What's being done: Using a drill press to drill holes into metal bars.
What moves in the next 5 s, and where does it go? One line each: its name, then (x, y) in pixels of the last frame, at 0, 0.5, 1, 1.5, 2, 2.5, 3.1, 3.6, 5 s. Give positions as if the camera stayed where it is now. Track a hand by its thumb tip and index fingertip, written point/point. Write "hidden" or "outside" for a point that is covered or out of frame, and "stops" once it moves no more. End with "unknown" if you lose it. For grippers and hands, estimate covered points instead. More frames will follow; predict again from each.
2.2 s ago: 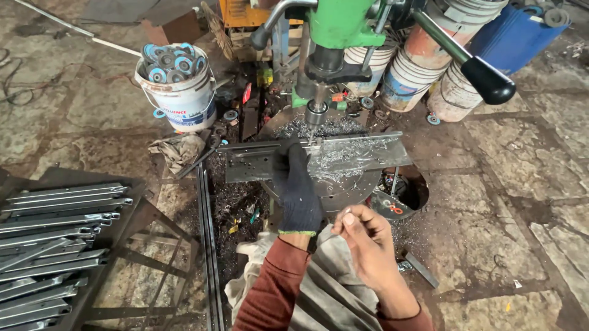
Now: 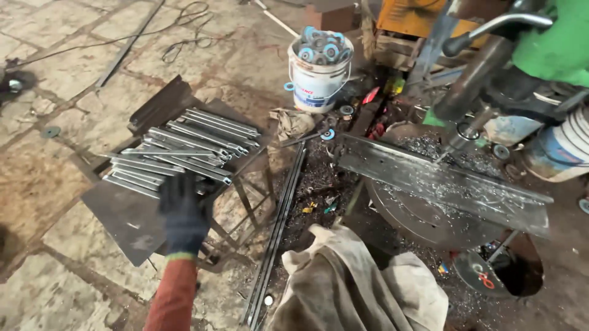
square steel bar: (168, 152) (171, 151) (206, 116) (379, 170) (387, 162) (392, 162) (392, 162) (397, 162) (419, 170)
left hand: (208, 199)/(186, 176) (203, 162)/(198, 140) (221, 113)/(218, 107) (349, 166)/(348, 160) (381, 161)/(381, 160) (391, 174)/(394, 163) (389, 172)/(391, 168) (396, 170)/(397, 167) (405, 172)/(408, 169)

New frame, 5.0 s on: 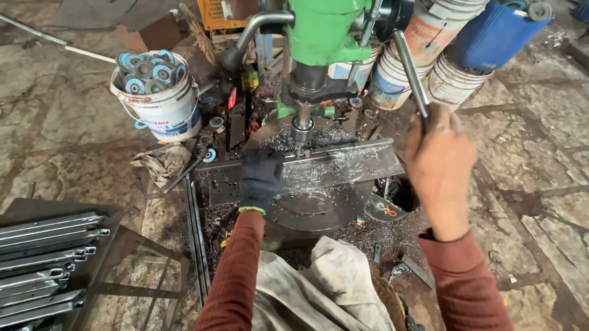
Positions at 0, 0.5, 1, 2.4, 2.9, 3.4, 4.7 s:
drill press feed lever with black grip: (416, 86) (399, 92) (426, 78) (429, 81) (429, 82) (422, 83) (415, 84)
square steel bar: (287, 159) (290, 158) (292, 160) (257, 183) (268, 182) (251, 174) (264, 164)
left hand: (278, 167)/(279, 163) (281, 165)/(283, 157) (272, 166)/(266, 156) (275, 195)/(288, 177) (230, 186)/(221, 180) (223, 170)/(204, 172) (257, 168)/(250, 159)
right hand: (414, 117)/(426, 110) (394, 122)/(410, 110) (430, 105)/(441, 98) (429, 112)/(446, 96) (429, 114)/(445, 97) (425, 115)/(441, 99) (418, 124)/(434, 107)

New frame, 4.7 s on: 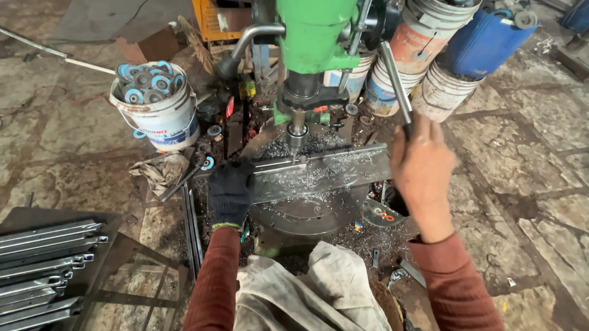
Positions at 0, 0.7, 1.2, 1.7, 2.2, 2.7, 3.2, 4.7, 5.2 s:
drill press feed lever with black grip: (399, 90) (406, 86) (395, 94) (409, 87) (410, 84) (410, 84) (410, 85) (389, 92) (387, 95)
square steel bar: (260, 168) (279, 164) (282, 163) (277, 170) (191, 211) (239, 190) (248, 189) (261, 167) (253, 173)
left hand: (252, 172)/(246, 164) (282, 170)/(284, 163) (283, 170)/(285, 162) (274, 180)/(269, 168) (189, 216)/(176, 209) (277, 187)/(281, 178) (249, 187)/(252, 175) (267, 173)/(264, 167) (255, 173)/(252, 168)
right hand: (402, 127)/(417, 112) (410, 120)/(423, 106) (393, 132)/(410, 116) (414, 113)/(424, 105) (414, 114)/(426, 102) (415, 116)/(428, 104) (413, 119)/(427, 105) (385, 134)/(402, 118) (392, 132)/(404, 115)

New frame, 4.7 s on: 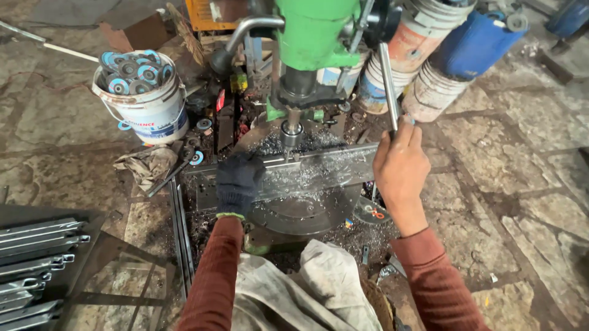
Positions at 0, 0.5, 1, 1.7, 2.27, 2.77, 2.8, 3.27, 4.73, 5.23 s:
drill press feed lever with black grip: (390, 94) (390, 96) (384, 96) (401, 88) (423, 79) (414, 85) (413, 84) (393, 95) hidden hidden
left hand: (262, 172)/(258, 166) (249, 172)/(246, 167) (257, 173)/(254, 164) (258, 170)/(258, 165) (254, 177)/(256, 173) (269, 173)/(269, 164) (269, 173)/(269, 164) (268, 172)/(267, 167) outside (38, 325)/(36, 315)
right hand: (385, 136)/(403, 120) (393, 134)/(406, 118) (377, 137)/(394, 121) (407, 126)/(419, 110) (424, 102)/(439, 98) (418, 113)/(432, 106) (416, 115)/(430, 107) (387, 137)/(405, 122) unknown

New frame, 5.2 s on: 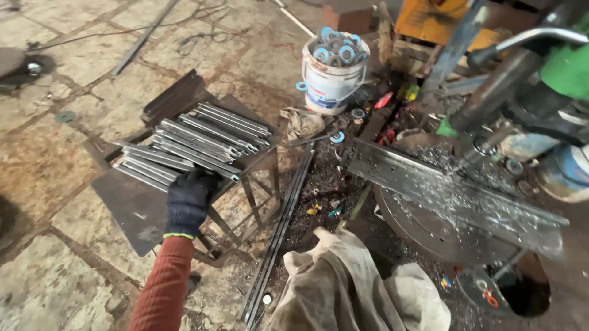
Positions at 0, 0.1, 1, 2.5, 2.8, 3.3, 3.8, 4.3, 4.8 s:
square steel bar: (168, 162) (172, 156) (350, 159) (401, 167) (399, 167) (400, 164) (398, 165) (404, 166) (414, 174)
left hand: (214, 182)/(214, 176) (214, 184)/(215, 179) (327, 150)/(321, 151) (406, 175)/(410, 173) (411, 173)/(409, 165) (408, 170)/(408, 172) (408, 173)/(407, 170) (405, 173)/(405, 158) (413, 180)/(414, 172)

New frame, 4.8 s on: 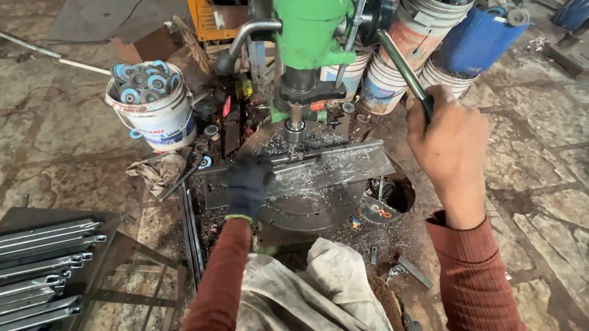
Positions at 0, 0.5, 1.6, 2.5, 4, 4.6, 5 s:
drill press feed lever with black grip: (411, 78) (414, 74) (385, 91) (410, 75) (409, 80) (405, 81) (400, 89)
square steel bar: (271, 169) (278, 158) (280, 162) (280, 171) (282, 171) (285, 167) (288, 165)
left hand: (272, 175)/(269, 168) (275, 170)/(275, 164) (277, 170)/(279, 167) (281, 176)/(278, 171) (282, 177)/(276, 169) (286, 172)/(282, 167) (287, 170)/(278, 166)
right hand: (413, 100)/(426, 106) (417, 101)/(426, 101) (384, 123)/(395, 115) (417, 101)/(428, 97) (411, 107)/(424, 99) (412, 114)/(423, 104) (399, 127)/(411, 114)

